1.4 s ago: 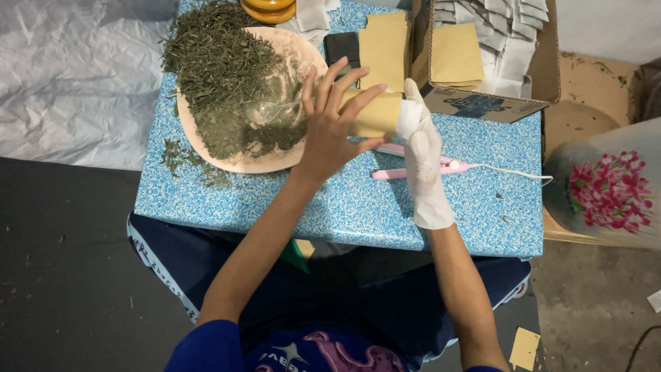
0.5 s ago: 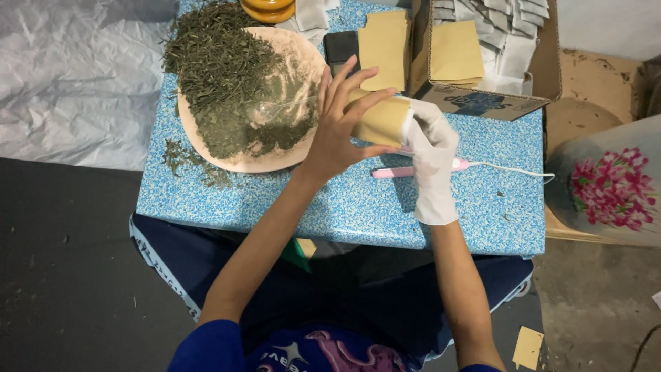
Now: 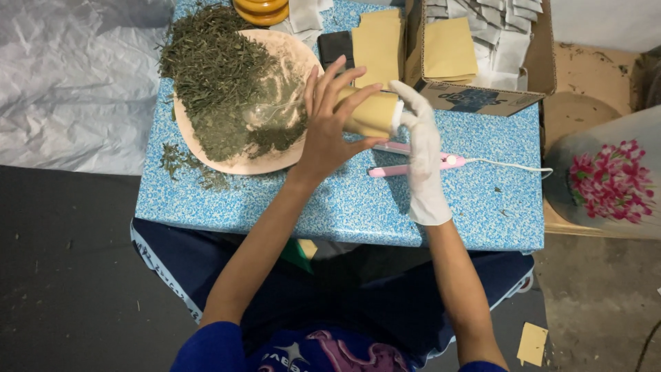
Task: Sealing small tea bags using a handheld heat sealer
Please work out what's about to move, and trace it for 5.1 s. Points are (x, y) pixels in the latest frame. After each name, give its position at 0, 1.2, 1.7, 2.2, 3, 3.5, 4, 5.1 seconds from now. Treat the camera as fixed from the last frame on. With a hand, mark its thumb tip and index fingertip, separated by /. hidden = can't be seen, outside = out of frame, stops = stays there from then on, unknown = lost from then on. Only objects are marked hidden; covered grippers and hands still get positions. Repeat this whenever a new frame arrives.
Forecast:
brown paper pouch: (370, 114) (366, 113) (366, 115) (376, 134) (371, 132) (364, 122) stops
white tea bag: (398, 116) (367, 119) hidden hidden hidden hidden hidden hidden
pink handheld heat sealer: (409, 161) (409, 161) (409, 161) (409, 161) (409, 161) (409, 162) (427, 110) (386, 119)
left hand: (393, 139)/(378, 85) (383, 133)/(359, 88) (390, 135)/(367, 99) (374, 120)/(382, 120) (371, 119)/(366, 120) (357, 106)/(360, 93) (356, 109)/(359, 109) (355, 122)/(361, 110)
right hand: (403, 116)/(399, 86) (367, 156)/(391, 114) (373, 129)/(371, 126) (398, 126)/(392, 130) (394, 124)/(414, 89) (381, 179)/(396, 142) (394, 127)/(425, 86) (359, 132)/(380, 105)

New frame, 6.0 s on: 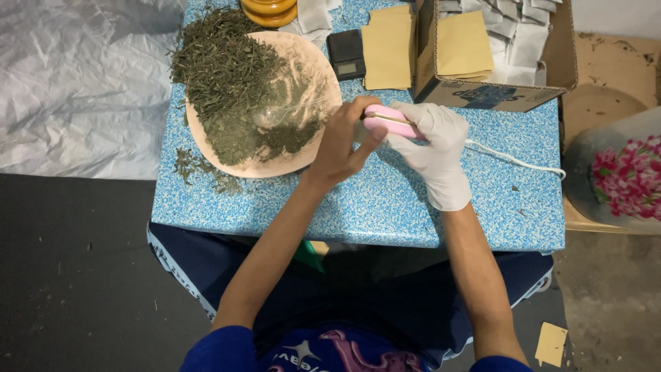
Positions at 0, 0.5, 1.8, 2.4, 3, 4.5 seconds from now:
brown paper pouch: (380, 126) (378, 140) (384, 143) (381, 144) (380, 149) (397, 149)
pink handheld heat sealer: (401, 122) (396, 122) (403, 124) (401, 125) (396, 132) (421, 131)
left hand: (387, 131)/(384, 111) (386, 125)/(384, 115) (395, 136)/(383, 131) (405, 149)/(388, 126) (401, 143)/(386, 138) (405, 136)/(400, 136)
right hand: (374, 133)/(391, 112) (409, 113)/(406, 108) (419, 111)/(424, 122) (406, 121)/(426, 124) (403, 121)/(417, 130) (440, 106)/(426, 127)

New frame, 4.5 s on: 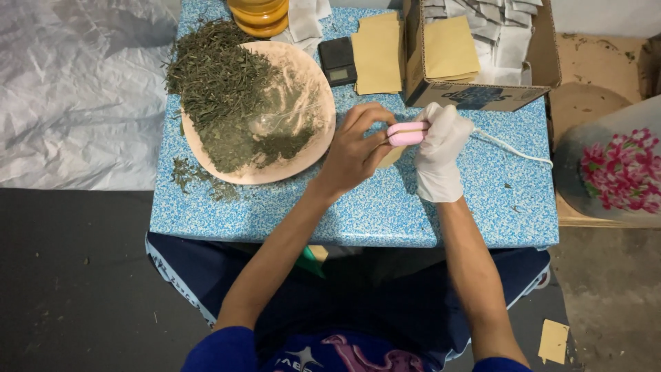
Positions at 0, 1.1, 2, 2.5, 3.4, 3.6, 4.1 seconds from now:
brown paper pouch: (390, 151) (388, 148) (388, 146) (389, 146) (362, 125) (361, 123) (367, 112)
pink handheld heat sealer: (413, 133) (412, 129) (414, 129) (416, 128) (472, 108) (457, 105) (430, 114)
left hand: (398, 139)/(393, 138) (400, 135)/(385, 139) (397, 136)/(387, 138) (398, 136)/(384, 138) (357, 111)/(357, 121) (357, 111)/(359, 112) (363, 100)/(363, 98)
right hand: (431, 108)/(418, 130) (431, 104)/(423, 123) (433, 104)/(424, 122) (437, 103)/(429, 118) (477, 92)/(482, 111) (480, 97)/(463, 112) (390, 134)/(442, 87)

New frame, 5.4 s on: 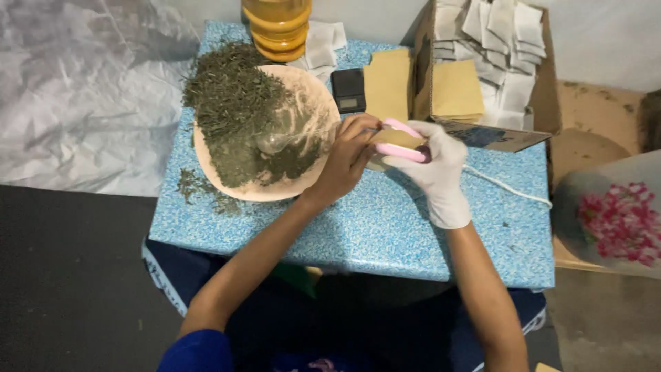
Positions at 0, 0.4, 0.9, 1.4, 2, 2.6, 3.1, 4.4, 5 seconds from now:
brown paper pouch: (386, 144) (386, 153) (383, 155) (378, 159) (380, 170) (382, 171) (382, 175) (385, 165) (385, 159)
pink handheld heat sealer: (409, 144) (414, 137) (406, 146) (400, 151) (397, 157) (397, 159) (398, 161) (409, 153) (418, 151)
left hand: (378, 145)/(386, 140) (378, 144)/(389, 140) (378, 150)/(386, 145) (378, 158)/(384, 141) (387, 166)/(387, 155) (391, 168)/(388, 159) (390, 173)/(387, 160) (403, 167)/(400, 165) (392, 160)/(390, 160)
right hand: (380, 159)/(407, 126) (391, 159)/(419, 114) (379, 159)/(406, 133) (379, 163)/(404, 143) (410, 151)/(405, 147) (413, 149)/(412, 155) (416, 153)/(411, 156) (410, 156)/(424, 147) (436, 143)/(434, 149)

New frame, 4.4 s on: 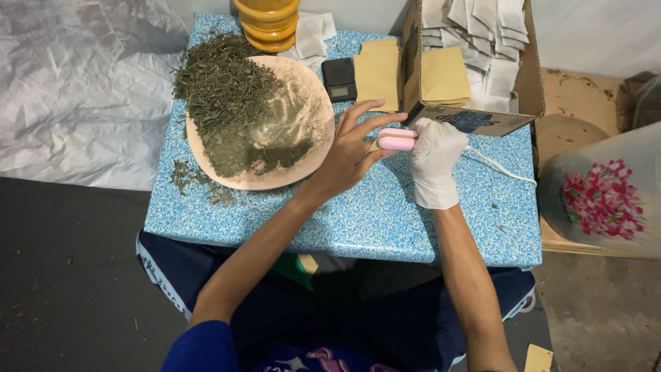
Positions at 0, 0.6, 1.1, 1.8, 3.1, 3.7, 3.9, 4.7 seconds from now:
brown paper pouch: (380, 149) (380, 143) (346, 116) (378, 147) (375, 148) (372, 147) stops
pink handheld heat sealer: (403, 139) (412, 137) (446, 128) (407, 133) (398, 142) (398, 140) (400, 139) (404, 137)
left hand: (398, 150)/(395, 149) (387, 143)/(385, 144) (343, 114)/(345, 111) (379, 145)/(381, 149) (381, 149)/(381, 144) (379, 142)/(370, 146) (381, 140)/(375, 146) (378, 136)/(373, 144)
right hand: (404, 142)/(417, 133) (430, 128)/(427, 135) (473, 121)/(454, 130) (378, 158)/(405, 112) (373, 153)/(398, 139) (373, 149)/(399, 139) (375, 149)/(400, 138) (379, 144)/(406, 136)

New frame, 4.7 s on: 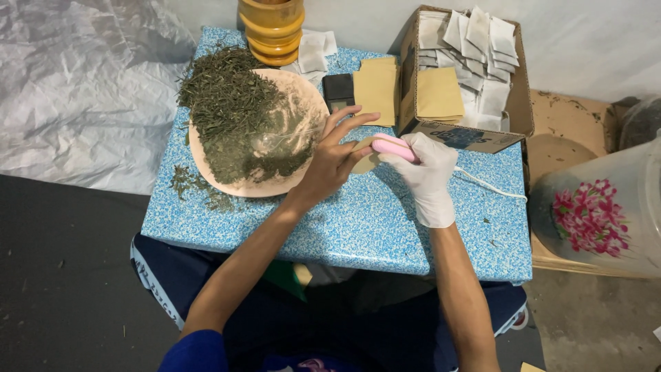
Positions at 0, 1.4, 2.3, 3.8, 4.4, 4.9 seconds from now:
brown paper pouch: (365, 155) (338, 123) (378, 148) (361, 158) stops
pink handheld heat sealer: (399, 150) (425, 138) (402, 150) (394, 153) stops
left hand: (374, 148)/(369, 156) (337, 125)/(340, 131) (366, 155)/(379, 132) (366, 150)/(367, 154) (365, 153)/(367, 152) (371, 154)/(370, 155)
right hand: (375, 156)/(400, 149) (404, 142)/(421, 135) (386, 151)/(398, 144) (369, 167)/(395, 148) (365, 167)/(391, 151) (369, 165)/(392, 154)

